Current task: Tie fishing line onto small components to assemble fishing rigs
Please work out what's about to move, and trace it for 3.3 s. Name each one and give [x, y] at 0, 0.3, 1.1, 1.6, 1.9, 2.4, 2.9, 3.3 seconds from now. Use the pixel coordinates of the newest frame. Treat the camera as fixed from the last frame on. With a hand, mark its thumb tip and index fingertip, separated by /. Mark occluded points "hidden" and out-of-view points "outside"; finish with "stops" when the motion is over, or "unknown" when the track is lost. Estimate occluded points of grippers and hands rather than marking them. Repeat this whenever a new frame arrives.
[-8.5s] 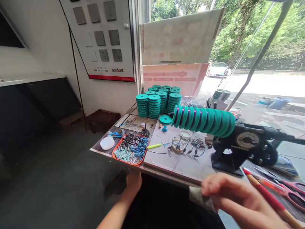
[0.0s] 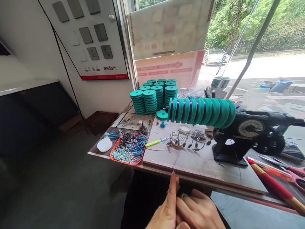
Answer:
grey-green cloth strip: [180, 193] [180, 196] hidden hidden hidden hidden [221, 172] [216, 177]
left hand: outside/[171, 174] [174, 207]/[174, 171] unknown
right hand: [183, 202]/[184, 218] [189, 203]/[191, 221] [180, 212]/[180, 221] unknown

